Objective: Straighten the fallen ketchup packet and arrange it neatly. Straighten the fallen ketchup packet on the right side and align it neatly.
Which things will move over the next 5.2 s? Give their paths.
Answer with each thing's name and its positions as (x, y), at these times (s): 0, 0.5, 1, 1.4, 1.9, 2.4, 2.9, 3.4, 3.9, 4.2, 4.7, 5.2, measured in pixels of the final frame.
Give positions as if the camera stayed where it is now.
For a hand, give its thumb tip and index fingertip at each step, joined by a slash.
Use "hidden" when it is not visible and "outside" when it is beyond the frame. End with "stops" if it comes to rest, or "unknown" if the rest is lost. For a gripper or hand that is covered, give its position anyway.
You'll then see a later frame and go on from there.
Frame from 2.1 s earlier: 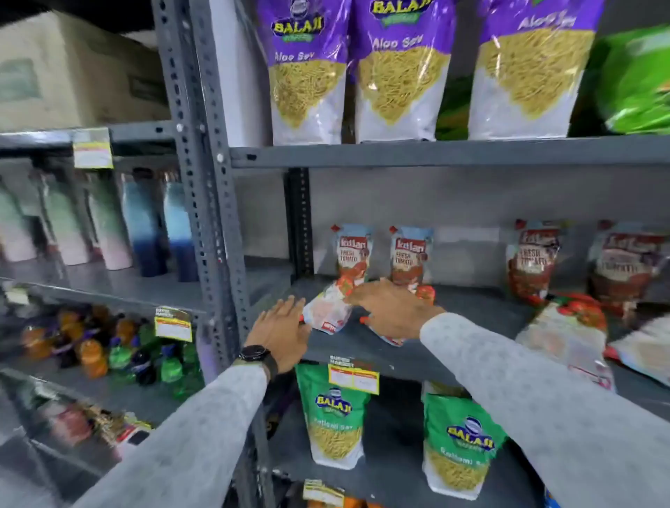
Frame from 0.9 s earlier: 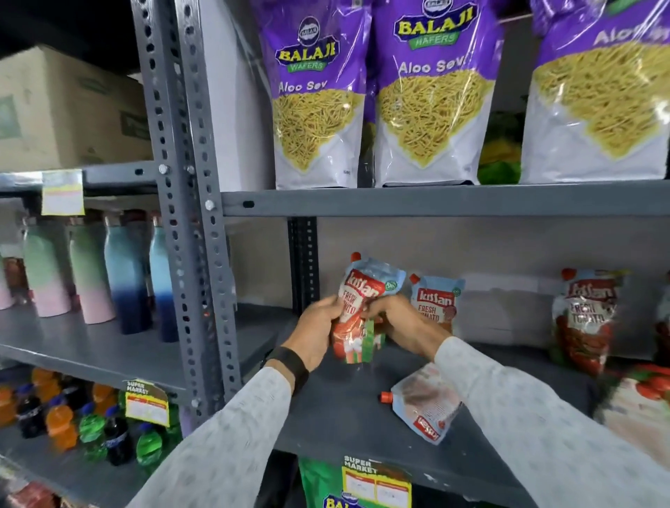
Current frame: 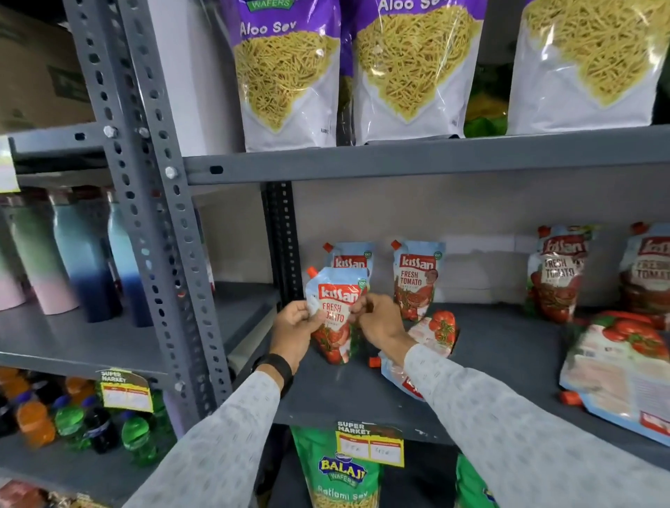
small Kissan ketchup pouch: (418, 354) (414, 361) (424, 337) (440, 264) (428, 294) (421, 310) stops
large Kissan ketchup pouch: (620, 372) (620, 372) (620, 372) (620, 372) (620, 372) (620, 372) (610, 380) (628, 319) (627, 287) (626, 274) (614, 307) (619, 299)
left hand: (324, 314)/(319, 310) (337, 340)/(335, 337) (397, 319)/(408, 321) (428, 257)/(434, 257) (414, 291)/(424, 289) (408, 332)/(406, 320) (582, 353)/(578, 347) (586, 310)/(603, 313) (617, 260)/(625, 258) (610, 248)/(618, 247) (593, 292)/(602, 291) (665, 353)/outside
right hand: (360, 319)/(355, 317) (441, 356)/(414, 344) (458, 331)/(440, 323) (459, 259)/(449, 253) (448, 289)/(448, 287) (510, 336)/(508, 312) outside/(633, 366) (669, 312)/(664, 305) outside/(656, 262) (664, 278)/(646, 277) (639, 311)/(625, 304) outside

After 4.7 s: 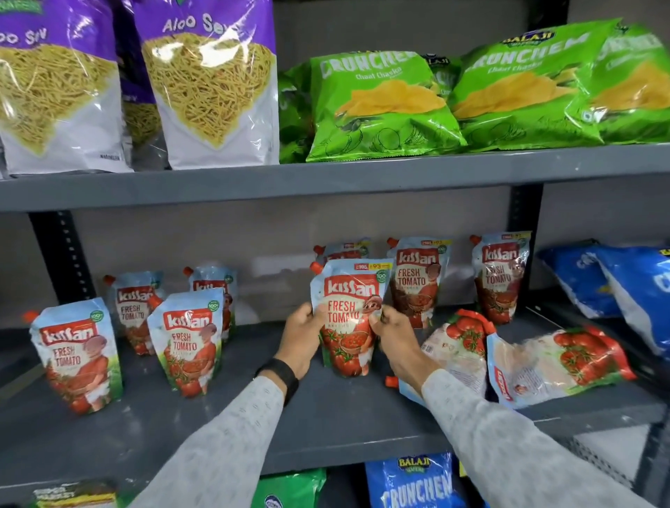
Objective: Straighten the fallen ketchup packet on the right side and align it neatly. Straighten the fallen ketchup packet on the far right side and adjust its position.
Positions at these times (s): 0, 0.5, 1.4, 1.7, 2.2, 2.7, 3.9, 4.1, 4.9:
large Kissan ketchup pouch: (450, 358) (444, 371) (452, 320) (464, 298) (448, 290) (445, 310) (467, 305) stops
large Kissan ketchup pouch: (555, 366) (555, 366) (555, 366) (555, 366) (555, 366) (555, 366) (571, 302) (571, 300) (536, 300)
left hand: (326, 305)/(335, 304) (355, 357)/(364, 349) (417, 293)/(428, 290) (429, 273)/(442, 269) (425, 274)/(422, 290) (421, 293)/(419, 293) (559, 254)/(559, 250) (550, 253)/(550, 254) (522, 284)/(519, 285)
right hand: (370, 317)/(362, 312) (479, 357)/(442, 338) (488, 398)/(463, 315) (474, 306)/(473, 289) (458, 288)/(454, 274) (454, 312)/(451, 293) (579, 294)/(562, 294) (602, 275)/(582, 263) (573, 275)/(561, 271)

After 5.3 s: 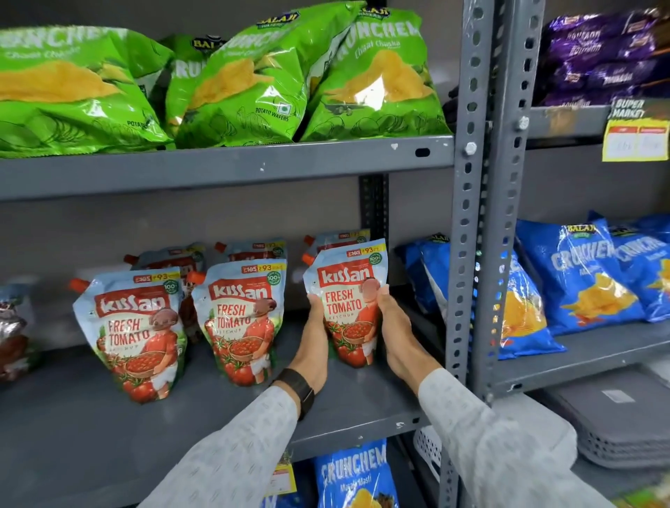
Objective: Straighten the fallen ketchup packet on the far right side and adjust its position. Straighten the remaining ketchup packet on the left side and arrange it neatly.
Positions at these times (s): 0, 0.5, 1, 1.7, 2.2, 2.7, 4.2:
large Kissan ketchup pouch: (132, 333) (132, 333) (132, 333) (132, 333) (132, 333) (141, 334) (142, 343)
large Kissan ketchup pouch: (240, 320) (240, 320) (240, 321) (262, 321) stops
left hand: (314, 293)/(340, 294) (323, 311)/(333, 304) (245, 345)/(223, 319) (243, 336)/(246, 325) (94, 353)/(86, 347) (100, 324)/(138, 325) outside
right hand: (380, 288)/(363, 291) (378, 296)/(402, 292) (264, 289)/(261, 290) (288, 298)/(273, 304) (178, 355)/(184, 346) (157, 305)/(154, 314) outside

